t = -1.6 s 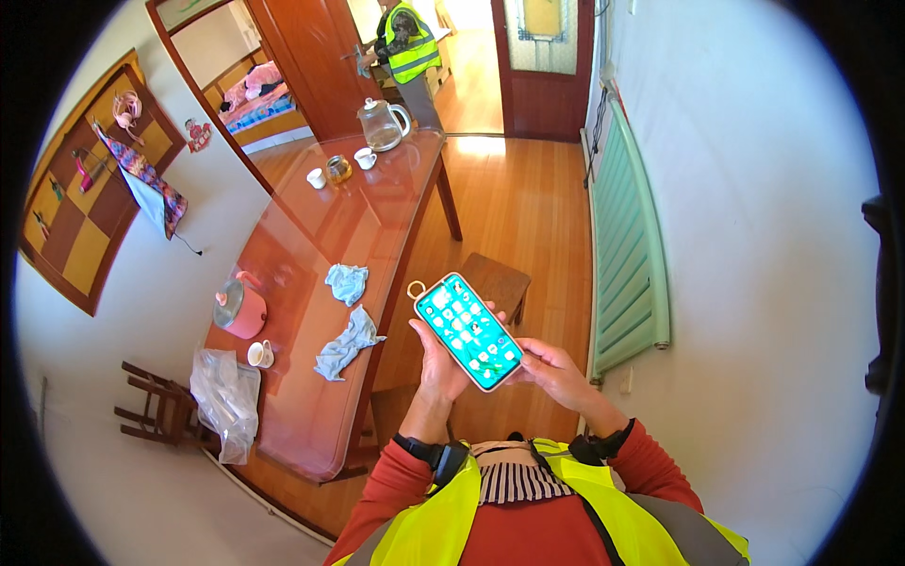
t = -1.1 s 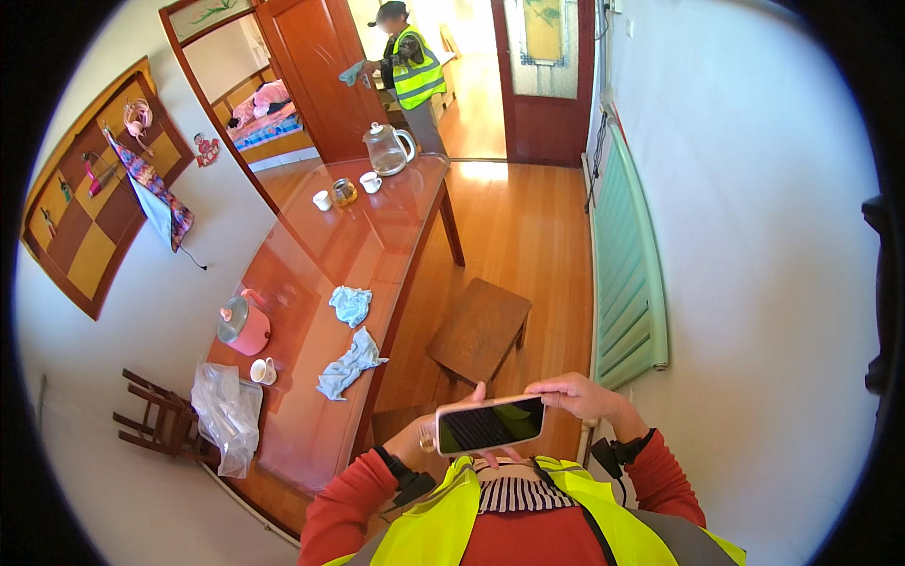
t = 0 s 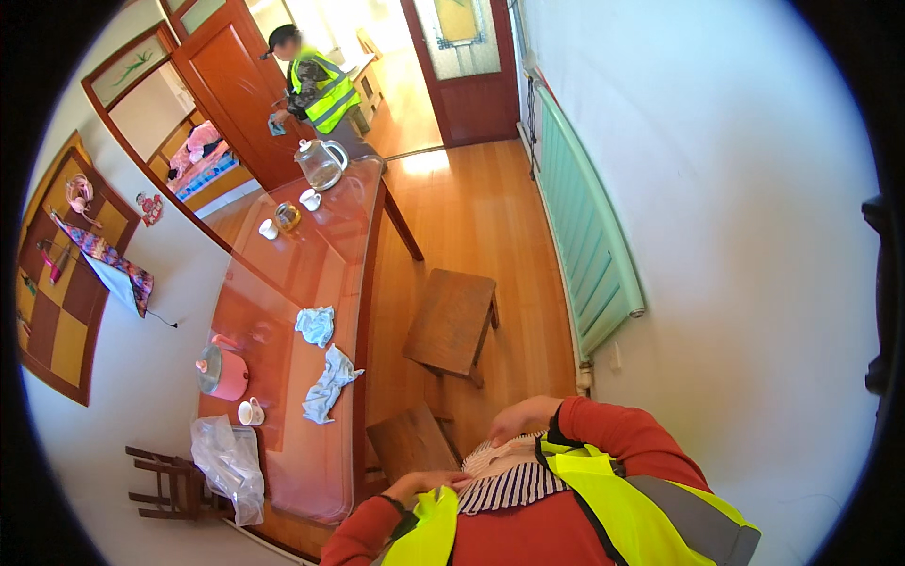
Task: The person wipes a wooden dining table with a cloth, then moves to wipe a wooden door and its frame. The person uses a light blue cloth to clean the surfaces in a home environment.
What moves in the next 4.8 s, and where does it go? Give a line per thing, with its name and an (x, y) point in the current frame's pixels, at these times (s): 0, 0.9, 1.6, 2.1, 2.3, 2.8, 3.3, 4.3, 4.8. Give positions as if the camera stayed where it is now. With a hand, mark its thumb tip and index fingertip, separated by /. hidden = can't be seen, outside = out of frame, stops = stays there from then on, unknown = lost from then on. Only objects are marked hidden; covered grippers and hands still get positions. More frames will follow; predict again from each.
left hand: (469, 486)/(474, 479) (459, 468)/(458, 462) (450, 505)/(460, 493) (434, 517)/(448, 505) (436, 514)/(451, 502) (435, 503)/(454, 494) (445, 503)/(461, 496) (467, 492)/(476, 491) (466, 491)/(476, 491)
right hand: (494, 449)/(494, 444) (465, 480)/(471, 474) (464, 469)/(436, 471) (466, 477)/(467, 474) (468, 475)/(473, 469) (469, 478)/(470, 472) (471, 480)/(471, 481) stops

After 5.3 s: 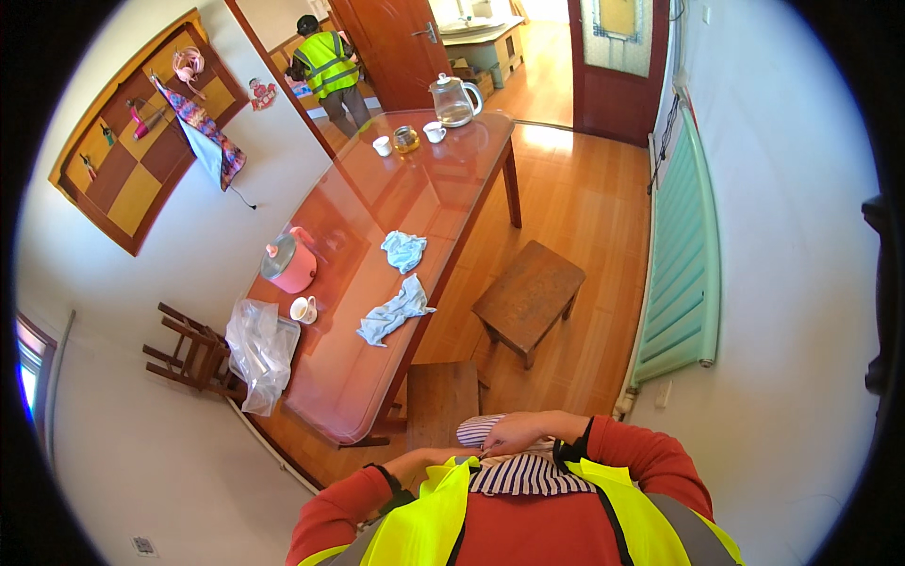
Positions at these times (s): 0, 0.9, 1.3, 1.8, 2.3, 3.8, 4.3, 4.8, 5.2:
larger pale blue cloth: (394, 311) (394, 311) (394, 311) (394, 311) (394, 311) (394, 311) (398, 311) (422, 289) (515, 271)
left hand: (479, 466)/(489, 462) (482, 454)/(484, 456) (468, 469)/(481, 472) (485, 465)/(492, 454) (484, 451)/(491, 454) (411, 348)/(401, 342) (407, 336)/(393, 326) (408, 300)/(405, 298) (520, 263)/(522, 260)
right hand: (487, 457)/(490, 456) (493, 454)/(497, 453) (495, 454)/(499, 453) (498, 453)/(497, 451) (501, 436)/(493, 433) (660, 352)/(657, 343) (684, 339)/(681, 330) (637, 296)/(634, 290) (538, 276)/(527, 251)

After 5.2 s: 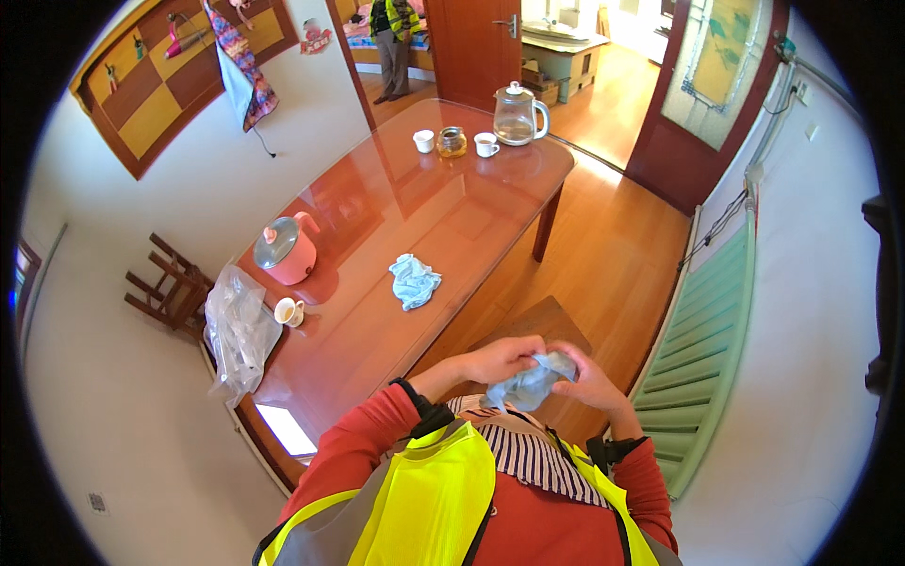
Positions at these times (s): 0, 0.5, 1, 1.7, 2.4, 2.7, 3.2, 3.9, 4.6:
larger pale blue cloth: (529, 383) (680, 398) (687, 436) (686, 435) (688, 430) (688, 433) (688, 433) (689, 432) (667, 354)
smaller light blue cloth: (414, 282) (414, 282) (412, 279) (418, 300) (418, 299) (418, 298) (419, 298) (420, 300) (425, 312)
left hand: (536, 366)/(540, 363) (447, 306)/(447, 288) (426, 307)/(422, 296) (438, 328)/(428, 319) (439, 327)/(430, 318) (439, 326)/(430, 317) (439, 326)/(431, 315) (439, 330)/(433, 318) (609, 349)/(609, 339)
right hand: (549, 387)/(548, 347) (684, 402)/(686, 399) (692, 445)/(708, 444) (694, 445)/(711, 444) (695, 442)/(707, 444) (694, 445)/(708, 445) (694, 444)/(709, 443) (695, 442)/(709, 440) (696, 349)/(675, 338)

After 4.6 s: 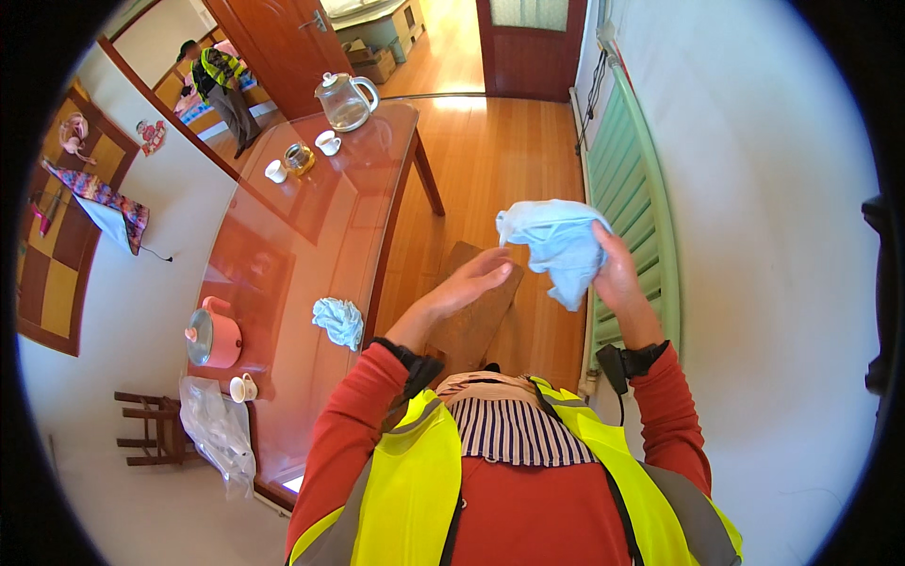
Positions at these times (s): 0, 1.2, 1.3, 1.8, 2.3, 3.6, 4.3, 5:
larger pale blue cloth: (560, 243) (512, 293) (512, 295) (510, 302) (500, 311) (412, 308) (445, 327) (513, 382)
smaller light blue cloth: (338, 321) (338, 321) (338, 321) (338, 321) (338, 321) (414, 268) (528, 284) (565, 320)
left hand: (508, 267)/(510, 256) (478, 263)/(495, 262) (464, 261)/(494, 265) (470, 268)/(492, 272) (480, 299)/(479, 289) (399, 285)/(407, 277) (461, 305)/(463, 293) (555, 348)/(558, 346)
right hand: (597, 221)/(571, 221) (540, 289)/(535, 265) (534, 293)/(533, 263) (538, 283)/(530, 267) (540, 294)/(531, 277) (522, 293)/(514, 281) (544, 250)/(544, 248) (571, 286)/(570, 263)

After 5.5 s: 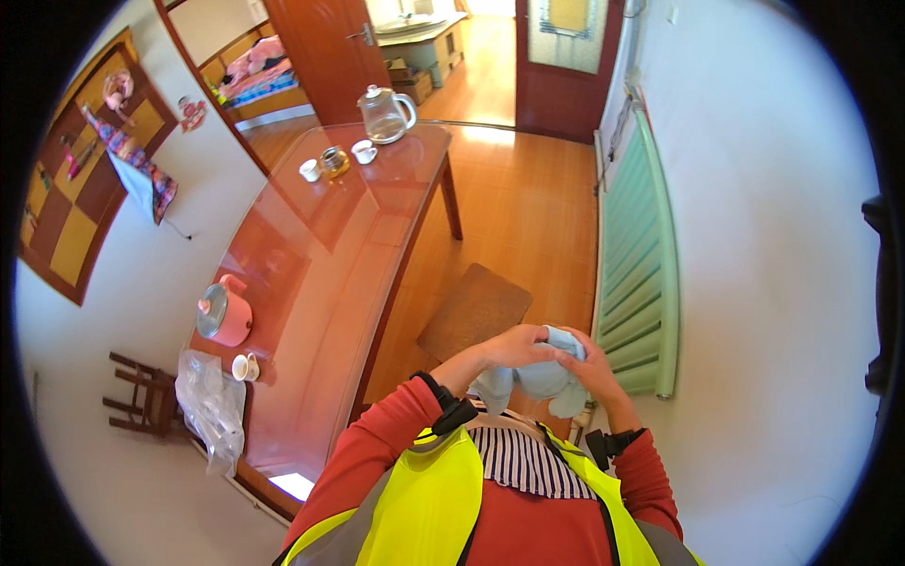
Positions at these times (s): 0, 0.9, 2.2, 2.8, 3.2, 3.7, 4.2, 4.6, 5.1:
larger pale blue cloth: (506, 381) (376, 265) (373, 268) (375, 253) (399, 203) (396, 204) (394, 206) (395, 205) (398, 200)
smaller light blue cloth: (563, 354) (660, 341) (675, 256) (669, 273) (667, 234) (649, 159) (641, 132) (644, 138) (656, 190)
left hand: (557, 356)/(556, 346) (388, 301)/(382, 284) (387, 289)/(373, 271) (404, 273)/(396, 250) (422, 222)/(416, 201) (408, 224)/(405, 202) (403, 227)/(400, 205) (404, 223)/(401, 202) (407, 219)/(406, 196)
right hand: (558, 355)/(558, 331) (672, 335)/(677, 327) (692, 262)/(699, 253) (673, 306)/(680, 284) (667, 273)/(679, 249) (655, 193)/(663, 174) (650, 160)/(655, 144) (653, 169)/(656, 152) (663, 233)/(666, 210)

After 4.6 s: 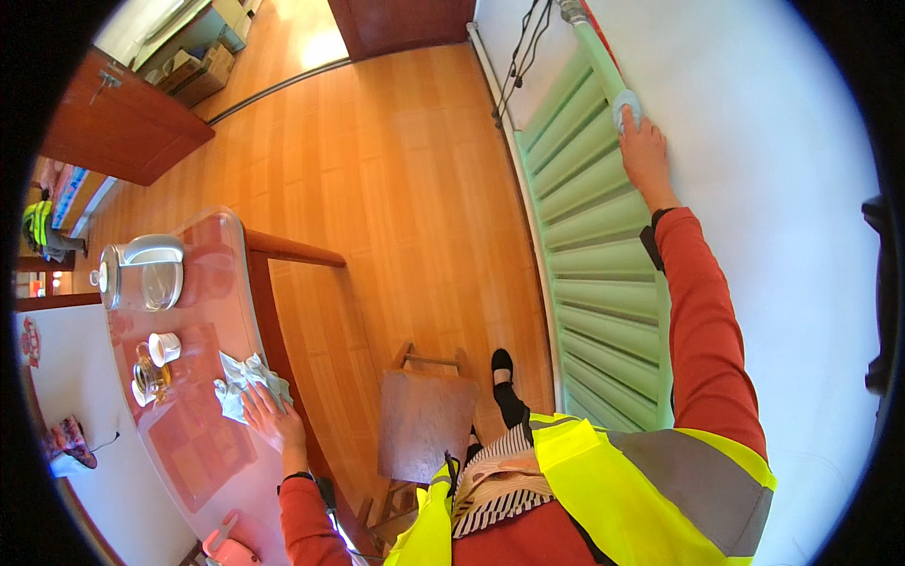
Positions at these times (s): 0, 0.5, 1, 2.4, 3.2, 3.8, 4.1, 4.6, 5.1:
larger pale blue cloth: (252, 388) (249, 380) (248, 377) (251, 379) (256, 381) (244, 356) (223, 304) (225, 293) (234, 301)
smaller light blue cloth: (626, 109) (663, 248) (670, 335) (655, 190) (646, 161) (646, 154) (647, 155) (642, 153) hidden
left hand: (278, 400)/(255, 382) (277, 390)/(253, 370) (285, 387)/(257, 365) (296, 392)/(269, 368) (303, 395)/(274, 375) (272, 344)/(249, 339) (244, 283)/(223, 282) (250, 279)/(229, 273) (269, 294)/(242, 283)
right hand: (623, 137)/(628, 107) (655, 282)/(665, 251) (663, 366)/(668, 339) (653, 222)/(652, 188) (652, 186)/(642, 157) (650, 179)/(640, 149) (649, 182)/(639, 152) (644, 179)/(635, 153) (636, 169)/(636, 148)

